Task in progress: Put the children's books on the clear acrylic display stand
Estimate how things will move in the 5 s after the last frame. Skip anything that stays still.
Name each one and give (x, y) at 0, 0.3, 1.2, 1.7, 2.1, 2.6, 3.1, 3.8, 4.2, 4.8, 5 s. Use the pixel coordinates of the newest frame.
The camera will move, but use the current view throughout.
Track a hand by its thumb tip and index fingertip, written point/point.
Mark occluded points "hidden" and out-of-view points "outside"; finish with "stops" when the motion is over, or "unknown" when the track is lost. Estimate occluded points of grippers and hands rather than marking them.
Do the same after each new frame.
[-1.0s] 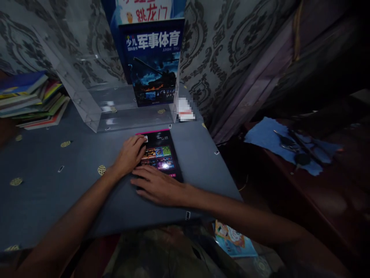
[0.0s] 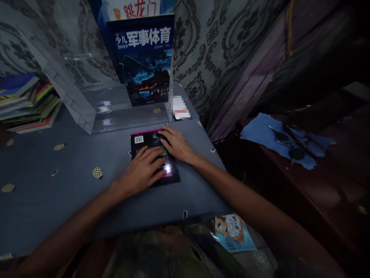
pink and black children's book (奥秘探索): (154, 158) (154, 158) (154, 158) (154, 158) (154, 158) (153, 157) (153, 158) (145, 146) (134, 130) (151, 158) (152, 158)
left hand: (164, 170)/(165, 161) (174, 185)/(173, 168) (157, 161)/(158, 157) (135, 145)/(139, 140) (136, 145)/(139, 138) (132, 142)/(127, 129) (139, 147)/(137, 136) (130, 137)/(126, 121) (121, 139)/(125, 128) (126, 162)/(145, 155) (136, 145)/(141, 140)
right hand: (161, 139)/(156, 133) (161, 139)/(156, 133) (163, 141)/(158, 134) (165, 141)/(160, 136) (165, 142)/(160, 136) (165, 142)/(159, 134) (166, 142)/(160, 132) (159, 146)/(155, 139) (165, 135)/(157, 132) (169, 150)/(157, 153) (166, 153)/(152, 155)

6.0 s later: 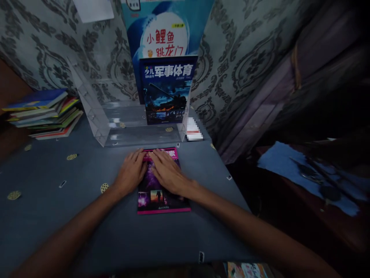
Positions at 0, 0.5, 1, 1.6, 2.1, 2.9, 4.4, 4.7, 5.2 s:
left hand: (145, 162)/(148, 153) (145, 161)/(148, 152) (144, 159)/(146, 152) (144, 160)/(150, 153) (162, 161)/(165, 155) (164, 160)/(165, 155) (156, 153)/(160, 150) (149, 151)/(156, 148) (142, 151)/(153, 145)
right hand: (152, 167)/(147, 153) (169, 158)/(165, 149) (176, 152)/(168, 146) (176, 153)/(168, 147) (178, 149)/(169, 141) (177, 149)/(169, 142) (181, 148)/(173, 143) (181, 149)/(174, 145) (178, 149)/(172, 147)

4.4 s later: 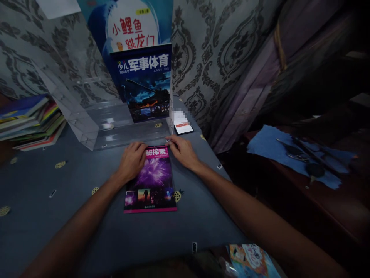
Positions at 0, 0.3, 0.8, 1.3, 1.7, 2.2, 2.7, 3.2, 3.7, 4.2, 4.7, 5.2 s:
pink and black children's book (奥秘探索): (151, 176) (151, 176) (151, 177) (151, 176) (151, 177) (149, 176) (140, 178) (134, 179) stops
left hand: (146, 151)/(151, 148) (139, 150)/(146, 146) (133, 151)/(143, 143) (133, 150)/(144, 143) (135, 148)/(141, 146) (172, 196)/(171, 169) (172, 192)/(164, 187) (159, 175)/(154, 172) (157, 174)/(153, 173) (158, 172)/(152, 174) (154, 170)/(149, 170) (136, 159)/(129, 158)
right hand: (170, 143)/(163, 139) (170, 144)/(163, 141) (168, 145)/(162, 143) (168, 145)/(161, 143) (168, 146)/(161, 142) (167, 146)/(161, 142) (166, 147)/(160, 145) (164, 150)/(158, 149) (165, 147)/(159, 146) (165, 148)/(158, 146) (161, 155)/(155, 153) (158, 151)/(151, 146)

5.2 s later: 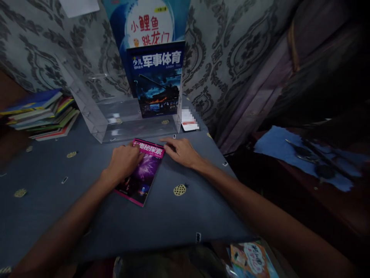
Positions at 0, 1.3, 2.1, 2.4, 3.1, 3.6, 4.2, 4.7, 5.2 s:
pink and black children's book (奥秘探索): (139, 170) (143, 160) stops
left hand: (143, 152)/(137, 152) (138, 146)/(134, 146) (161, 160)/(162, 152) (164, 162)/(162, 148) (165, 163)/(162, 144) (164, 168)/(161, 144) (158, 185)/(158, 152) (154, 169)/(153, 156) (140, 157)/(138, 148)
right hand: (165, 146)/(158, 141) (155, 169)/(154, 151) (159, 190)/(156, 145) (160, 189)/(158, 143) (160, 188)/(159, 142) (160, 188)/(155, 146) (160, 189)/(154, 151) (160, 190)/(154, 152) (160, 190)/(153, 154)

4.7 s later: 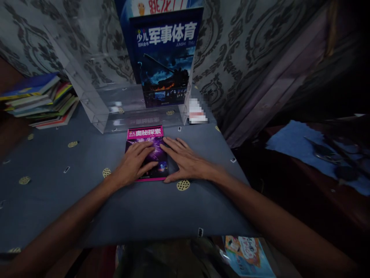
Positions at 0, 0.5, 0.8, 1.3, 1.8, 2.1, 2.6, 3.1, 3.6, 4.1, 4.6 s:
pink and black children's book (奥秘探索): (146, 152) (146, 153) (145, 154) (144, 154) (144, 149) (143, 144) (149, 153) (160, 153) stops
left hand: (157, 163)/(157, 149) (142, 149)/(140, 140) (138, 145)/(135, 133) (126, 138)/(123, 132) (127, 138)/(129, 131) (123, 133)/(126, 127) (121, 156)/(133, 150) (142, 171)/(151, 161) (140, 171)/(154, 156) (147, 150)/(150, 139) (146, 148)/(149, 137)
right hand: (163, 184)/(158, 145) (163, 184)/(157, 147) (162, 183)/(154, 151) (162, 184)/(154, 152) (160, 169)/(164, 129) (163, 156)/(160, 143) (177, 145)/(168, 143) (179, 145)/(164, 140) (179, 143)/(163, 137) (173, 145)/(163, 137) (169, 147)/(162, 137)

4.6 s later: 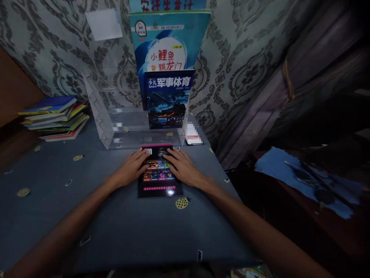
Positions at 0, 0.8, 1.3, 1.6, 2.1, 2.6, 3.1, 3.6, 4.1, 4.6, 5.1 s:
left hand: (147, 164)/(151, 155) (149, 161)/(151, 154) (150, 162)/(154, 154) (167, 178)/(174, 172) (173, 191)/(180, 186) (174, 198)/(183, 191) (146, 166)/(148, 158) (134, 168)/(148, 157) (139, 167)/(149, 160) (145, 174)/(156, 166) (145, 170)/(148, 161)
right hand: (169, 165)/(162, 155) (157, 164)/(154, 153) (167, 158)/(165, 148) (169, 158)/(165, 148) (168, 158)/(165, 148) (169, 159)/(165, 150) (171, 177)/(166, 165) (171, 178)/(166, 165) (172, 178)/(167, 164) (172, 179)/(166, 164) (177, 171)/(167, 160)

